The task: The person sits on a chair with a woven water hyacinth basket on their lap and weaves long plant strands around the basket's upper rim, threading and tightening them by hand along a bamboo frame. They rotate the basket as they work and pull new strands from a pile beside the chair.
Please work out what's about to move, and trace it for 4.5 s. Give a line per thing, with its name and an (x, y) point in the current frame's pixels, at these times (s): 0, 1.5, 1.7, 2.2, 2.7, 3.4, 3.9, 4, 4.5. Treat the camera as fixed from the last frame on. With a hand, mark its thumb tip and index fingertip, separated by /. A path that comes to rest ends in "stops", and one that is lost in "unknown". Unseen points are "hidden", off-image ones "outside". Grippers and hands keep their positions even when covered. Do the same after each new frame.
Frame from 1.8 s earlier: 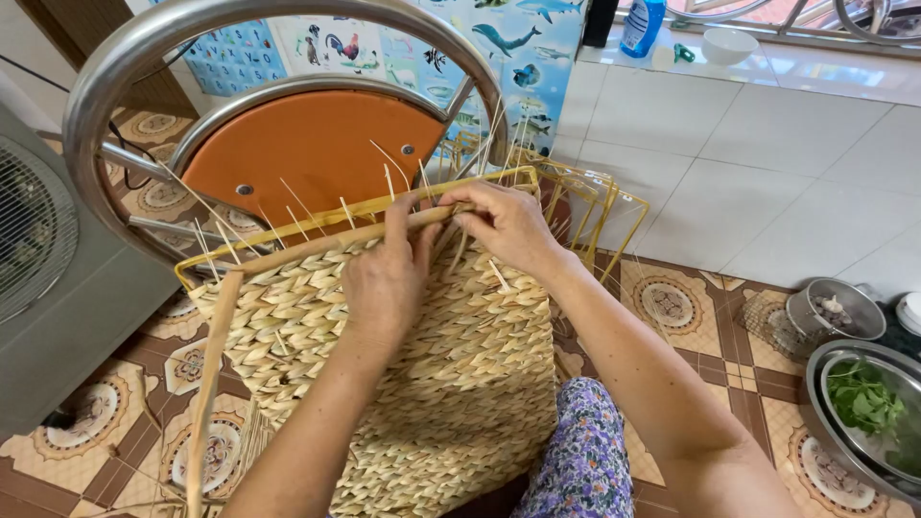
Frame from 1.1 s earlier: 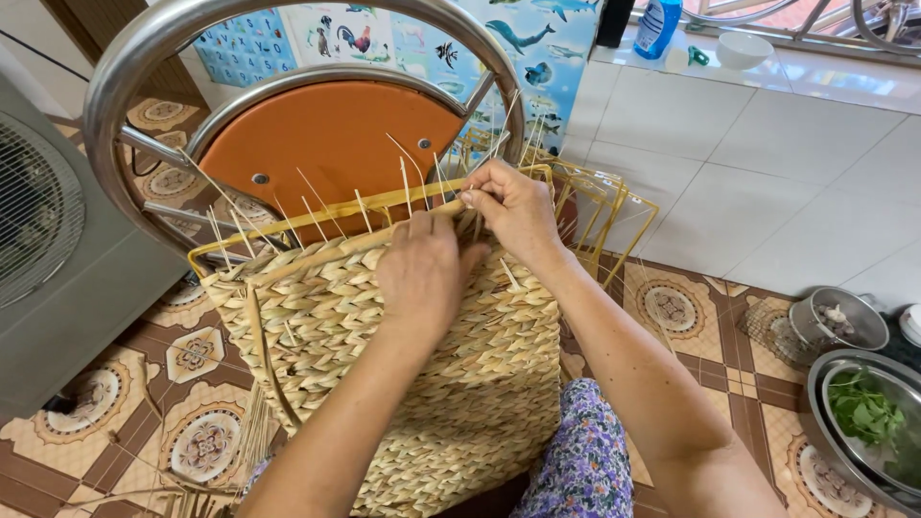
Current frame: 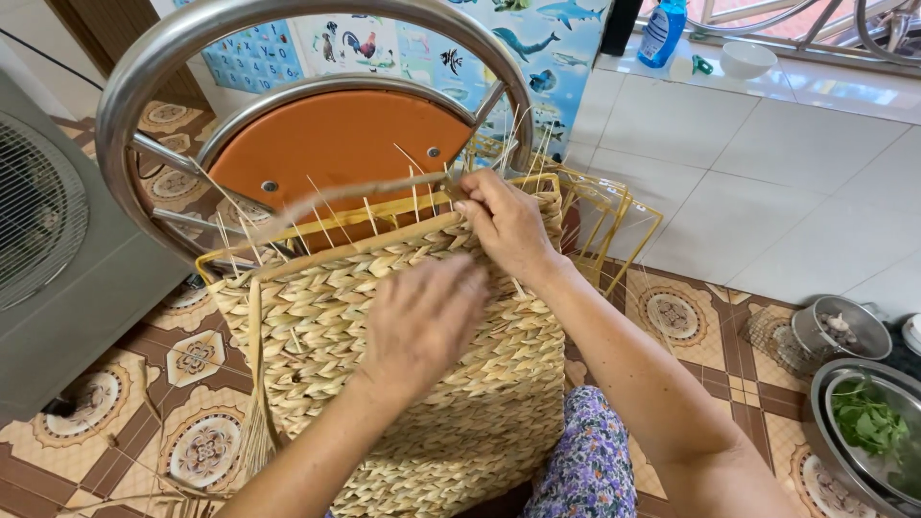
long wide hyacinth strand: (256, 283) (304, 337) (260, 292) (274, 243) (324, 120) (260, 272) (274, 301) (276, 301) (267, 302)
short thin hyacinth strand: (338, 194) (273, 231) (263, 233) (251, 240) (325, 287) (402, 338) (431, 258) (346, 466) (250, 214)
left hand: (480, 293)/(473, 269) (426, 238)/(424, 220) (419, 233)/(417, 214) (368, 231)/(375, 207) (422, 223)/(416, 210) (394, 243)/(368, 227) (436, 277)/(405, 219) (426, 293)/(420, 228) (409, 242)/(394, 234)
right hand: (461, 202)/(466, 189) (455, 203)/(453, 192) (467, 199)/(459, 198) (438, 214)/(442, 201) (446, 206)/(447, 195) (439, 232)/(428, 216) (435, 211)/(438, 204) (440, 220)/(438, 204) (422, 218)/(416, 206)

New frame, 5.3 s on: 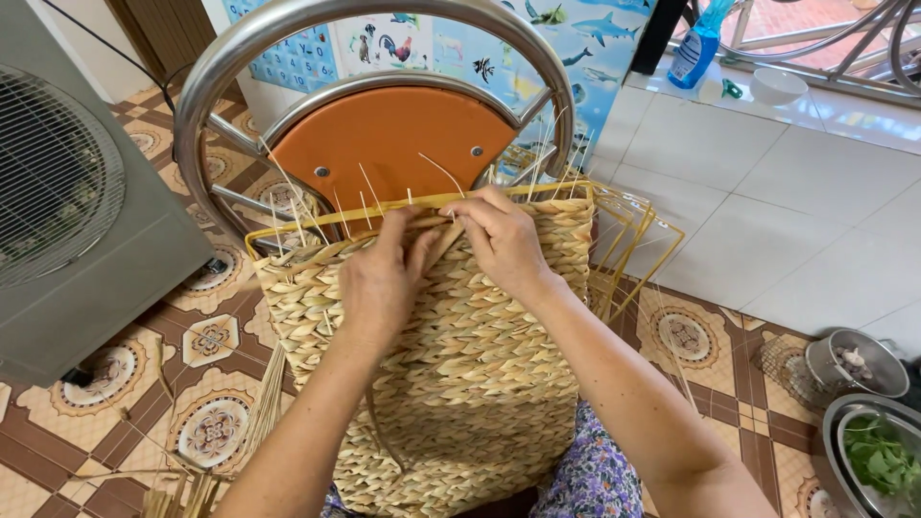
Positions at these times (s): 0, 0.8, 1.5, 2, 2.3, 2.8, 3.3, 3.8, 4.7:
long wide hyacinth strand: (367, 381) (433, 261) (392, 371) (384, 360) (386, 357) (368, 411) (364, 406) (370, 406) (335, 388)
short thin hyacinth strand: (338, 248) (345, 266) (360, 259) (345, 271) (352, 267) (324, 293) (333, 280) (311, 288) hidden
long pale hyacinth strand: hidden hidden outside (178, 497) (100, 467) (232, 404) (281, 412) (281, 386) (287, 293)
left hand: (439, 235)/(425, 218) (423, 304)/(410, 261) outside (209, 496)/(191, 504) (98, 460)/(103, 450) (443, 266)/(435, 249) (450, 231)/(448, 218) (446, 238)/(436, 228) (395, 231)/(395, 225)
right hand: (461, 218)/(453, 209) (458, 215)/(463, 212) (477, 217)/(470, 221) (463, 213)/(466, 214) (456, 221)/(462, 216) (456, 224)/(462, 218) (468, 237)/(473, 229) (459, 241)/(463, 232) (438, 233)/(437, 217)

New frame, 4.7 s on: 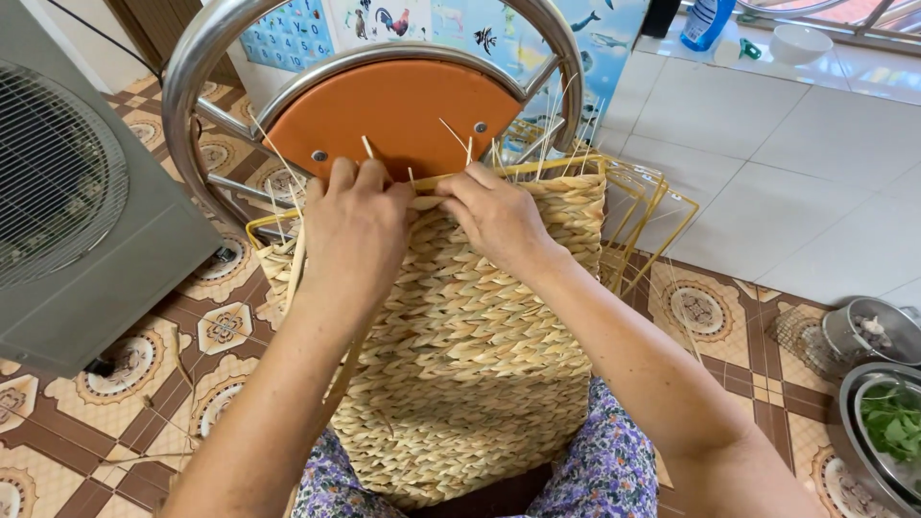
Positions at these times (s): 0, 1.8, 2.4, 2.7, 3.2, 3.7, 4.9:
long wide hyacinth strand: (348, 367) (425, 332) (429, 347) (428, 350) (426, 320) (417, 340) (443, 390)
long pale hyacinth strand: (295, 273) (445, 166) (466, 147) (477, 138) (494, 122) (569, 104) (642, 305)
left hand: (401, 208)/(400, 201) (428, 169)/(420, 172) unknown
right hand: (444, 209)/(443, 192) (467, 217)/(453, 181) (460, 238)/(459, 200) (460, 231)/(461, 219) (456, 241)/(449, 189) (453, 224)/(445, 193) (473, 218)/(472, 206)

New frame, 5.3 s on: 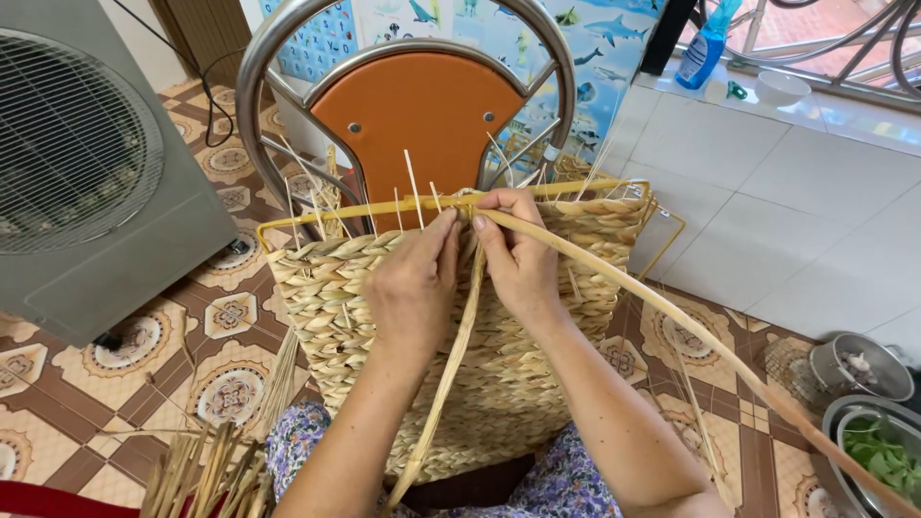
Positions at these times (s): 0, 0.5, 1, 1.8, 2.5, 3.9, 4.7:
long wide hyacinth strand: (452, 367) (441, 376) (435, 367) (423, 377) (432, 356) (419, 371) (420, 373)
short thin hyacinth strand: hidden hidden hidden hidden hidden (393, 368) (418, 318)
long pale hyacinth strand: (669, 309) (666, 300) (597, 343) (567, 355) (593, 333) (440, 244) (427, 246)
left hand: (455, 229)/(448, 212) (462, 223)/(443, 229) (451, 230)/(439, 237) (458, 227)/(445, 232) (436, 233)/(424, 240) (408, 277)/(414, 269) (367, 292)/(387, 294)
right hand: (481, 218)/(485, 208) (483, 221)/(490, 210) (486, 221)/(493, 213) (481, 214)/(485, 202) (479, 212)/(488, 202) (471, 211)/(488, 210) (487, 200)/(488, 169)

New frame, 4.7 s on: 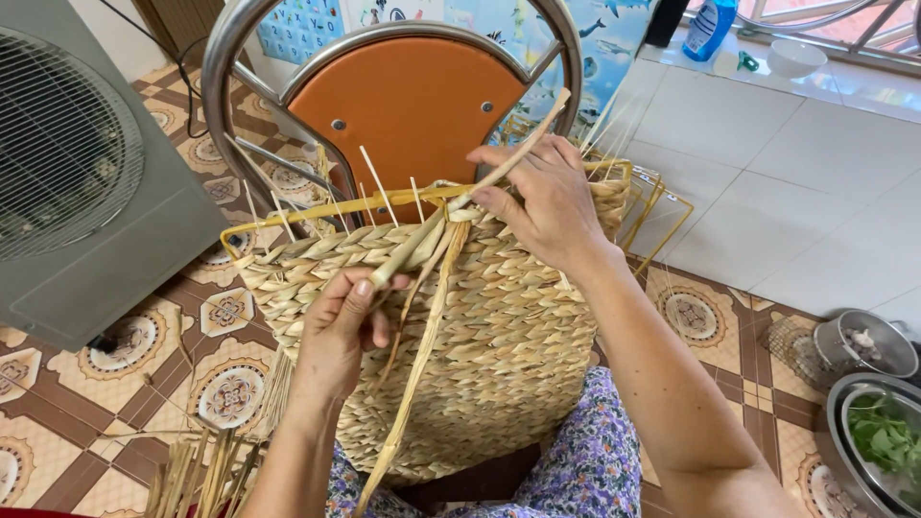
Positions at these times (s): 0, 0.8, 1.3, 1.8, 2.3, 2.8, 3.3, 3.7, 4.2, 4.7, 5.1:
long wide hyacinth strand: (420, 363) (420, 363) (420, 363) (420, 363) (420, 363) (434, 211) (179, 314) (176, 131) (208, 59) (212, 232) (226, 243)
short thin hyacinth strand: (403, 314) (403, 314) (403, 314) (403, 314) (403, 314) (372, 242) (344, 176) (322, 125) (365, 110) hidden hidden
long pale hyacinth strand: (424, 233) (429, 235) (388, 239) (270, 313) (310, 299) (310, 299) (366, 250) (409, 213) (380, 280) (355, 336) (405, 217)
left hand: (364, 281)/(384, 282) (452, 261)/(407, 233) (359, 255)/(364, 265) (123, 351)/(149, 360) (400, 316)/(391, 306) (424, 232)/(400, 217) (392, 234)/(386, 210) (423, 219)/(400, 215) (418, 206)/(415, 204) (371, 214)/(355, 198) (365, 241)/(383, 188)
right hand: (485, 183)/(485, 150) (461, 197)/(479, 175) (474, 188)/(501, 160) (468, 185)/(491, 177) (472, 171)/(482, 170) (471, 167)/(479, 169) (448, 187)/(444, 165) (422, 197)/(425, 183) (429, 191)/(429, 178) (416, 193)/(420, 184) (432, 189)/(429, 178)

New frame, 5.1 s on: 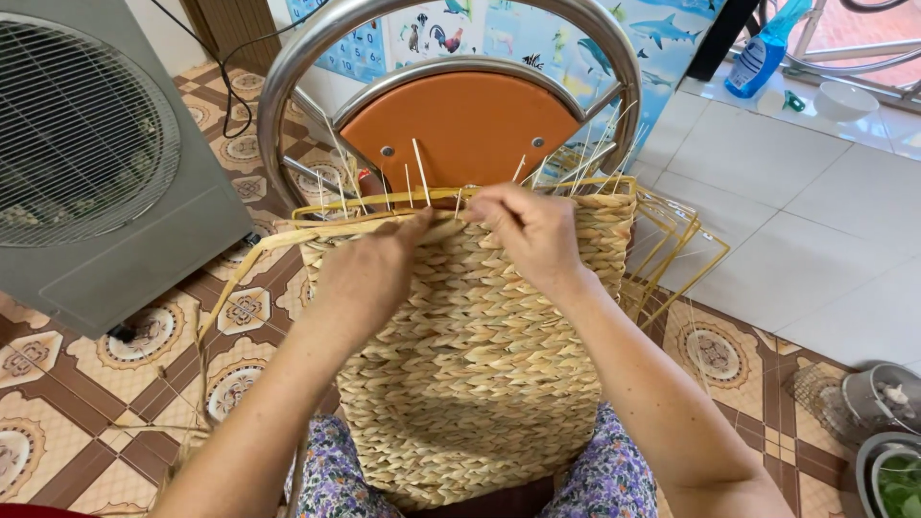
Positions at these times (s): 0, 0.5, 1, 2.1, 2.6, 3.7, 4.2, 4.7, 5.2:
long wide hyacinth strand: (266, 245) (272, 295) (290, 328) (420, 243) (249, 224) (276, 269) (282, 265) (246, 314) (292, 298)
long pale hyacinth strand: (439, 232) (359, 269) (463, 307) (273, 257) (258, 249) (394, 271) (213, 367) (167, 208) (227, 210)
left hand: (400, 253)/(422, 203) (474, 428)/(470, 385) (423, 235)/(413, 205) (411, 270)/(381, 240) (409, 236)/(383, 235) (355, 245)/(345, 240) (379, 257)/(371, 230) (369, 233)/(359, 219) (396, 226)/(390, 222)
right hand: (471, 207)/(469, 196) (440, 210)/(446, 199) (450, 206)/(453, 192) (445, 200)/(446, 189) (418, 215)/(422, 202) (406, 218)/(410, 217) (427, 206)/(425, 201) (397, 212)/(398, 206) (405, 205)/(400, 196)

